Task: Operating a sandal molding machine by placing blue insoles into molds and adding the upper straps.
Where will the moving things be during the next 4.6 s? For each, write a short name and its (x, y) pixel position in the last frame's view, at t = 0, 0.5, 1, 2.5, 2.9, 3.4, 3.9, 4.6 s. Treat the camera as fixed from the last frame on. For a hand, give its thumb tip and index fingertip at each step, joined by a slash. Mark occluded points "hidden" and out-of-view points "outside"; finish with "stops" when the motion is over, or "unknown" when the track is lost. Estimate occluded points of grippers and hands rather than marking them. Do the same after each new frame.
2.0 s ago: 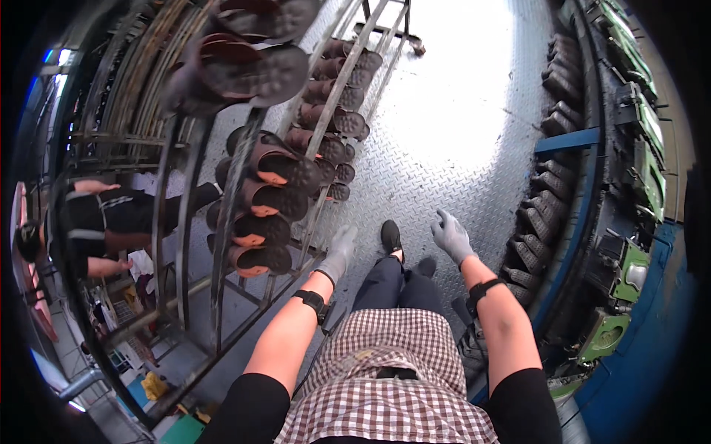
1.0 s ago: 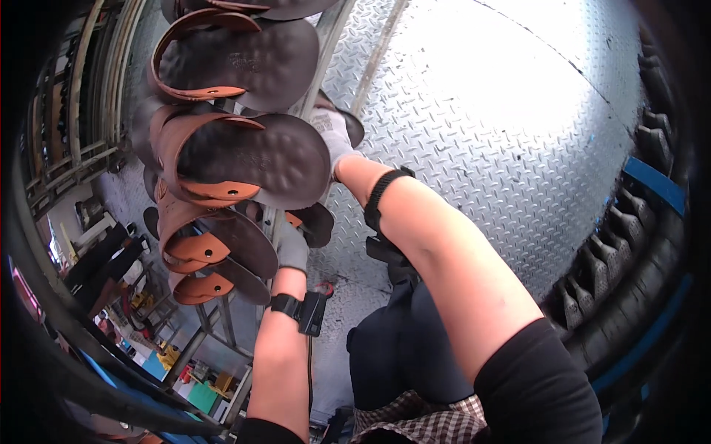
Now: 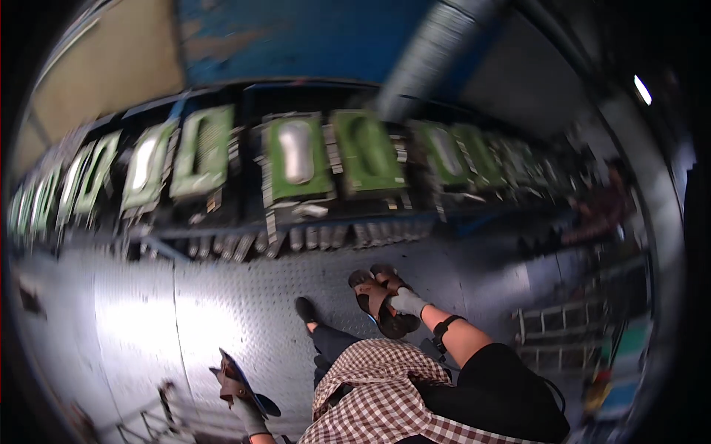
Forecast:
brown sandal upper with blue insole: (233, 391) (374, 241) (484, 177) (542, 192) (544, 183) (554, 182) stops
brown sandal upper with blue insole: (247, 383) (392, 250) (498, 187) (551, 198) (552, 189) (562, 187) stops
brown sandal upper with blue insole: (375, 302) (467, 321) (479, 328) (543, 282) (549, 275) (555, 267) (566, 246) (562, 248)
brown sandal upper with blue insole: (394, 289) (484, 324) (493, 337) (553, 286) (557, 281) (563, 271) (573, 247) (569, 250)
left hand: (229, 388)/(231, 379) (402, 224)/(402, 201) (488, 183)/(483, 176) (545, 192)/(540, 192) (545, 184)/(541, 185) (555, 183)/(553, 183) stops
right hand: (388, 300)/(394, 301) (470, 330)/(467, 335) (478, 340)/(480, 339) (541, 294)/(541, 294) (547, 287)/(546, 286) (553, 276)/(552, 276) (565, 256)/(564, 254) (561, 258)/(560, 259)

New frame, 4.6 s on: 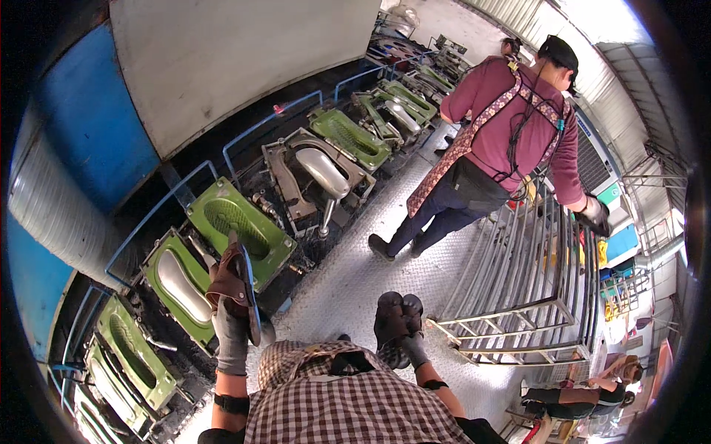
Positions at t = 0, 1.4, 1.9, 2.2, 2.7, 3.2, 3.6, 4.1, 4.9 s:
brown sandal upper with blue insole: (224, 291) (255, 247) (309, 177) (362, 136) (380, 120) (376, 127) (367, 137) (330, 154) (295, 173)
brown sandal upper with blue insole: (244, 286) (277, 240) (338, 177) (387, 136) (400, 116) stops
brown sandal upper with blue insole: (390, 327) (398, 271) (405, 189) (411, 153) (410, 115) stops
brown sandal upper with blue insole: (412, 316) (418, 260) (424, 176) (426, 142) (418, 106) (425, 115) stops
gray hinged metal mold frame: (289, 185) (289, 185) (289, 185) (289, 185) (289, 185) (289, 185) (284, 196) (277, 205) (277, 205)
left hand: (228, 297)/(230, 288) (258, 255)/(261, 249) (325, 187)/(321, 189) (376, 139)/(375, 144) (397, 119)/(393, 125) (384, 138)/(381, 135) (324, 212)/(311, 201) (304, 186)/(297, 191) (314, 222)/(317, 218)
right hand: (402, 336)/(406, 329) (413, 279)/(417, 277) (420, 198)/(420, 186) (426, 161)/(428, 160) (417, 117)/(418, 116) (393, 141)/(389, 138) (382, 146)/(380, 145) (353, 154)/(349, 151) (332, 207)/(325, 205)

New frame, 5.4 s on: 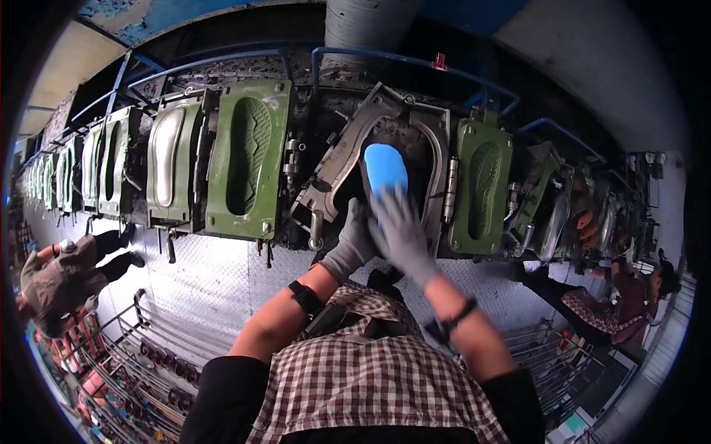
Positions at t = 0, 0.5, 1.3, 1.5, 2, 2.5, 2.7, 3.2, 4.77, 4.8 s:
brown sandal upper with blue insole: (387, 183) (387, 204) (417, 178) (425, 179) stops
brown sandal upper with blue insole: (584, 216) (584, 216) (584, 216) (584, 216) (592, 214) (562, 213) (546, 230) (547, 232) (568, 216) (568, 216)
brown sandal upper with blue insole: (588, 231) (588, 231) (588, 231) (588, 231) (588, 231) (588, 231) (588, 231) (588, 231) (619, 243) (619, 245)
left hand: (358, 196)/(388, 196) (397, 179)/(381, 155) (426, 185)/(402, 159) (518, 231)/(521, 202) (550, 230)/(542, 226) (529, 270)/(527, 262) (528, 271)/(529, 263) (552, 223)/(543, 214) (606, 246)/(605, 230) (606, 244)/(603, 228)
right hand: (379, 221)/(383, 191) (404, 205)/(419, 196) (556, 232)/(559, 230) (567, 244)/(558, 245) (585, 234)/(588, 235) (552, 244)/(555, 238) (548, 269)/(549, 267) (543, 237)/(548, 229) (612, 259)/(616, 251) (612, 258)/(616, 252)

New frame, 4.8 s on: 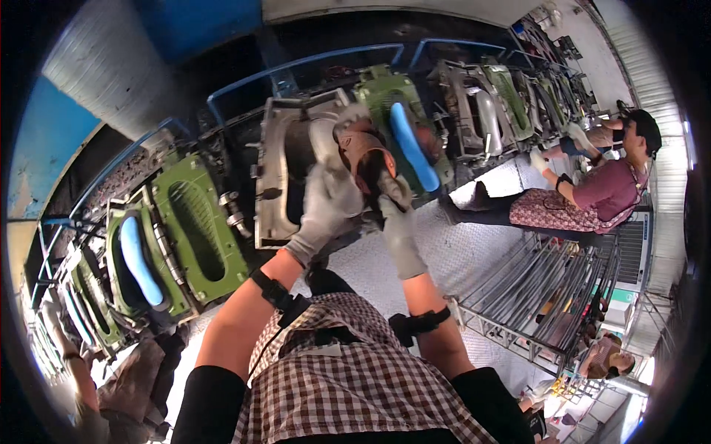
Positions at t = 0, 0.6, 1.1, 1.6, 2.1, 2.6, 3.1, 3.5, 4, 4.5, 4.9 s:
brown sandal upper with blue insole: (369, 155) (315, 134) (325, 185) (323, 194) (328, 163) stops
brown sandal upper with blue insole: (416, 147) (416, 147) (416, 147) (416, 147) (416, 147) (432, 114) (507, 116) (512, 102) (479, 101) (471, 125) (473, 124)
gray hinged metal mold frame: (453, 111) (453, 111) (453, 111) (453, 111) (453, 111) (453, 111) (453, 111) (437, 110) (434, 118) stops
left hand: (336, 180)/(315, 158) (310, 182)/(319, 180) (295, 196)/(319, 192) (320, 171)/(297, 155) (327, 149)/(292, 144) (439, 145)/(418, 113) (472, 165)/(480, 149) (471, 129)/(454, 114) (475, 138)/(468, 138) (469, 153)/(460, 149) (467, 115)/(457, 115)
right hand: (371, 194)/(385, 170) (344, 176)/(333, 157) (341, 237)/(340, 220) (337, 196)/(343, 188) (353, 157)/(355, 149) (454, 157)/(441, 153) (518, 132)/(516, 127) (518, 118)/(517, 113) (477, 125)/(472, 120) (485, 142)/(481, 137) (472, 132)/(469, 122)

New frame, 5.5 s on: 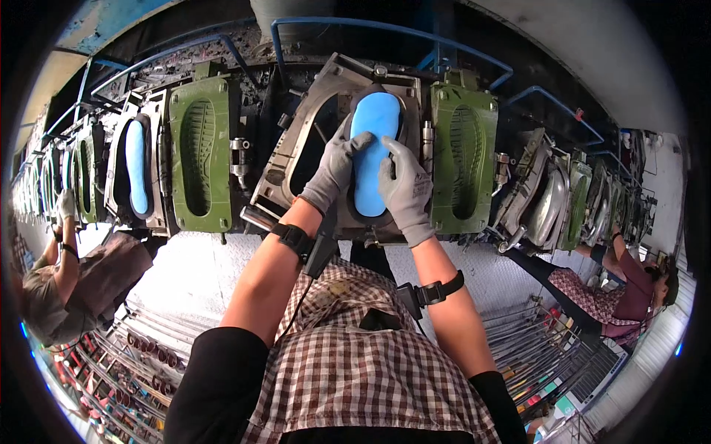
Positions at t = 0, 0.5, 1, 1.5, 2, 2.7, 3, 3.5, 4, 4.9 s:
brown sandal upper with blue insole: (373, 153) (370, 151) (374, 153) (367, 152) (368, 172) hidden hidden hidden (231, 155) (231, 155)
brown sandal upper with blue insole: hidden hidden hidden hidden hidden (192, 369) (192, 369) (205, 359) (203, 368) (503, 297)
brown sandal upper with blue insole: hidden hidden hidden hidden hidden (182, 365) (182, 365) (199, 353) (205, 359) (506, 297)
brown sandal upper with blue insole: hidden hidden hidden hidden hidden (169, 361) (169, 361) (179, 350) (176, 336) (552, 285)
brown sandal upper with blue insole: hidden hidden hidden hidden hidden (160, 358) (160, 358) (166, 343) (164, 328) (578, 298)
left hand: (371, 135)/(364, 113) (376, 108)/(382, 97) (372, 140)/(351, 133) (360, 175)/(341, 159) (251, 326)/(248, 316) (205, 368)/(214, 367) (198, 363)/(209, 364) (219, 366)/(222, 362) (213, 357)/(212, 357) (472, 300)/(475, 288)
right hand: (389, 158)/(389, 139) (391, 156)/(394, 124) (391, 157)/(385, 123) (370, 147)/(358, 123) (332, 190)/(336, 182) (173, 334)/(164, 331) (177, 347)/(171, 349) (190, 348)/(190, 345) (186, 320)/(189, 310) (552, 287)/(564, 282)

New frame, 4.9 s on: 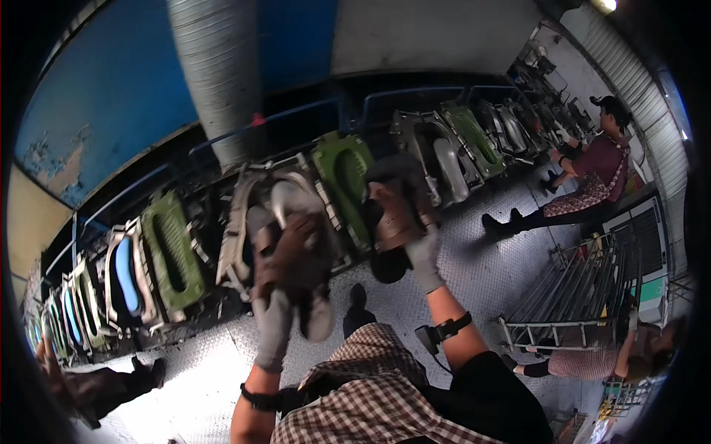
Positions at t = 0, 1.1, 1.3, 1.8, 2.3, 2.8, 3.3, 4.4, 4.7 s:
brown sandal upper with blue insole: (270, 261) (344, 150) (302, 151) (277, 236) (273, 241) (274, 203) (287, 204) (359, 158) (359, 158)
brown sandal upper with blue insole: (304, 264) (445, 136) (445, 136) (445, 136) (445, 136) (445, 136) (445, 136) (435, 147) (439, 171)
brown sandal upper with blue insole: (391, 220) (471, 128) stops
brown sandal upper with blue insole: (417, 200) (483, 120) stops
left hand: (275, 287)/(278, 278) (272, 209)/(259, 202) (269, 214)/(279, 216) (264, 269)/(281, 259) (274, 221)/(261, 215) (274, 191)/(256, 189) (283, 235)/(260, 229) (455, 202)/(449, 203) (451, 198)/(439, 188)
right hand: (407, 223)/(415, 207) (371, 176)/(367, 172) (334, 177)/(333, 164) (300, 284)/(285, 266) (296, 249)/(306, 235) (296, 202)/(289, 179) (448, 162)/(456, 154) (451, 176)/(441, 167) (462, 192)/(455, 184)

